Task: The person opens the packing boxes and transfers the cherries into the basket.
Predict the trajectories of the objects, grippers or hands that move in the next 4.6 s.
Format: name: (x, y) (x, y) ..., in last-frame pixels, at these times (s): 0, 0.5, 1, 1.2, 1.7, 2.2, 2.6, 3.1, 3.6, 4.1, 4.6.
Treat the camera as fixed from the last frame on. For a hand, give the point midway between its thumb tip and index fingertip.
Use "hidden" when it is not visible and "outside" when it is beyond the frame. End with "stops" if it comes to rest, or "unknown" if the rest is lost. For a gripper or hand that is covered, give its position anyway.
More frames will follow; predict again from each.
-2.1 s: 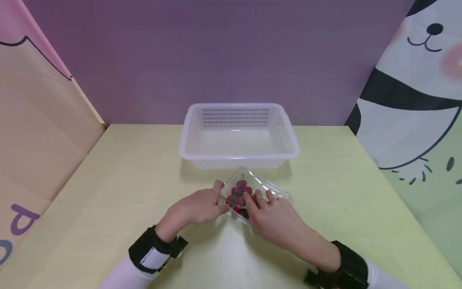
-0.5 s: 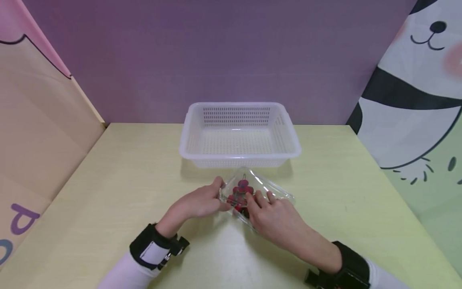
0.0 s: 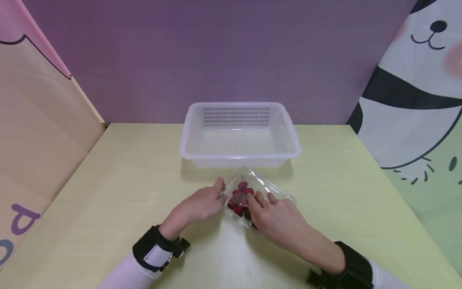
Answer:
clear plastic clamshell box: (254, 201) (254, 203) (255, 205) (255, 205) (257, 208) (257, 211) (256, 213) (255, 214) (254, 214) (253, 212) (249, 207)
pair of red cherries: hidden hidden hidden hidden (274, 225) (271, 231) (263, 238) (257, 235) (251, 236) (248, 232) (243, 227)
left hand: (228, 195) (227, 195) (227, 195) (227, 195) (226, 195) (226, 194) (224, 190) (222, 188) (220, 185) (216, 183) (213, 179)
right hand: (251, 202) (250, 205) (255, 203) (257, 200) (269, 190) (274, 186) (283, 179) (294, 177) (301, 182) stops

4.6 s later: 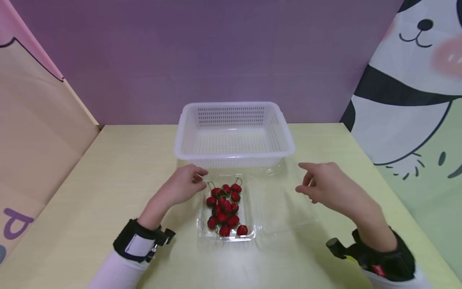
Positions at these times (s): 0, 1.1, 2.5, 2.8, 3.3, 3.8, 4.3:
left hand: (208, 179) (204, 176) (222, 179) (228, 184) (230, 182) (226, 184) (222, 188)
right hand: (298, 178) (287, 197) (247, 202) (241, 209) (236, 218) stops

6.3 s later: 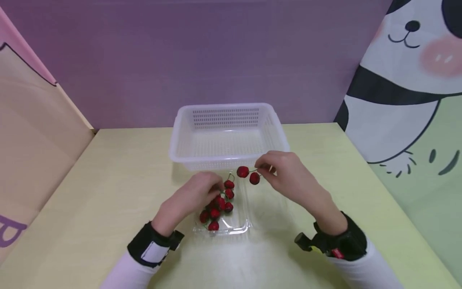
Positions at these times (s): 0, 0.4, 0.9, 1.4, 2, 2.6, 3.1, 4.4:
pair of red cherries: (249, 174) (252, 161) (258, 145) (267, 137) (267, 142) (243, 151) stops
pair of red cherries: (224, 194) (224, 194) (224, 194) (224, 194) (222, 194) (222, 194) (219, 192) (216, 185)
left hand: (223, 193) (223, 190) (223, 190) (223, 190) (223, 189) (223, 189) (221, 187) (219, 178)
right hand: (258, 172) (263, 156) (271, 141) (279, 133) (278, 136) (277, 136) (275, 140) (262, 156)

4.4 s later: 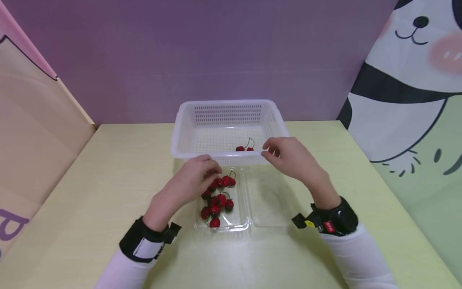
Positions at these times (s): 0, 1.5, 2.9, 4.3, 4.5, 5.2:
pair of red cherries: (218, 182) (205, 147) (194, 140) (205, 150) stops
left hand: (221, 176) (200, 143) (188, 135) (190, 137) (192, 138) (197, 141)
right hand: (264, 154) (227, 202) (226, 207) (226, 209) (225, 209) (226, 206)

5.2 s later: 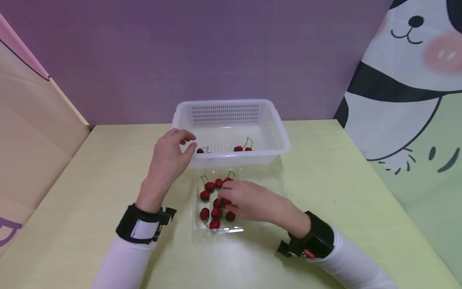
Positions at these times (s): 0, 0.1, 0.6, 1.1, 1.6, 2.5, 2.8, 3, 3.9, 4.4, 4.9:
pair of red cherries: (221, 202) (222, 202) (223, 195) (224, 186) (226, 176) (246, 149) (255, 142) (258, 142) (270, 143) (270, 144) (271, 140)
left hand: (195, 142) (196, 142) (197, 143) (199, 144) (200, 145) (210, 153) (215, 160) (219, 165) (223, 206) (221, 218) (220, 219)
right hand: (226, 206) (226, 206) (227, 197) (229, 187) (232, 176) (254, 149) (263, 142) (266, 140) (276, 139) stops

